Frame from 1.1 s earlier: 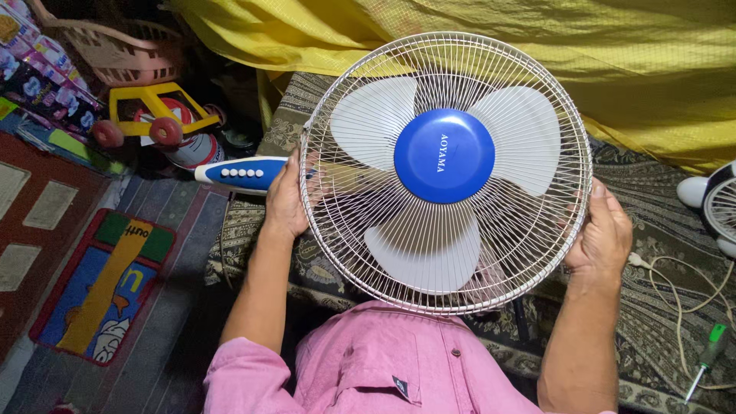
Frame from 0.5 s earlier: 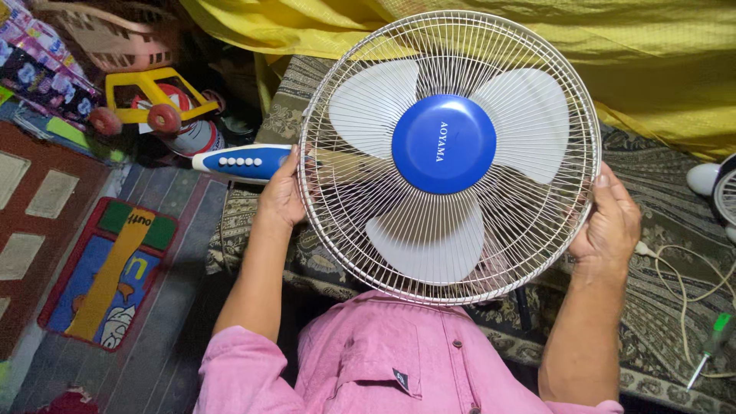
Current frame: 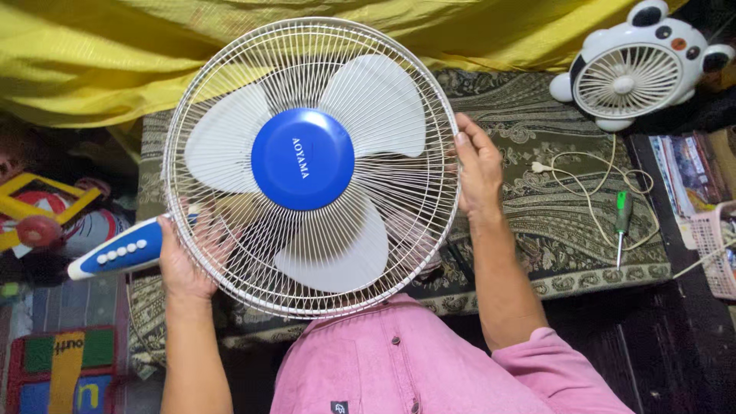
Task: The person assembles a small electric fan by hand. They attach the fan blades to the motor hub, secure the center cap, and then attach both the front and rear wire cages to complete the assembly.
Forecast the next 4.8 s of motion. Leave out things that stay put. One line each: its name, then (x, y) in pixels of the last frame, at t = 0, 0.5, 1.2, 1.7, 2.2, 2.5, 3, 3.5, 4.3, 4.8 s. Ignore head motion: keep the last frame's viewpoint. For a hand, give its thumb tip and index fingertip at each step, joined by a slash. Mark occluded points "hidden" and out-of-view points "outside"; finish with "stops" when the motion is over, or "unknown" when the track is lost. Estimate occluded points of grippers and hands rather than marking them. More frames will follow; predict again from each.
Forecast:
white and blue electric fan with wire cage: (307, 166) (308, 168) (309, 171) (313, 170) (325, 158) (329, 147) (330, 148) (330, 144) (324, 137) (324, 146)
left hand: (158, 219)/(184, 197) (155, 222)/(180, 198) (157, 226)/(176, 202) (155, 222)/(160, 194) (167, 207)/(198, 198) (171, 202)/(196, 196) (178, 200)/(193, 198) (179, 197)/(191, 193) (164, 192)/(189, 178) (166, 203)/(163, 181)
right hand: (459, 136)/(456, 119) (456, 143)/(453, 126) (460, 141)/(452, 128) (461, 138)/(455, 118) (466, 129)/(461, 110) (465, 122)/(457, 103) (466, 121)/(459, 103) (463, 121)/(460, 101) (423, 129)/(453, 93) (436, 122)/(433, 113)

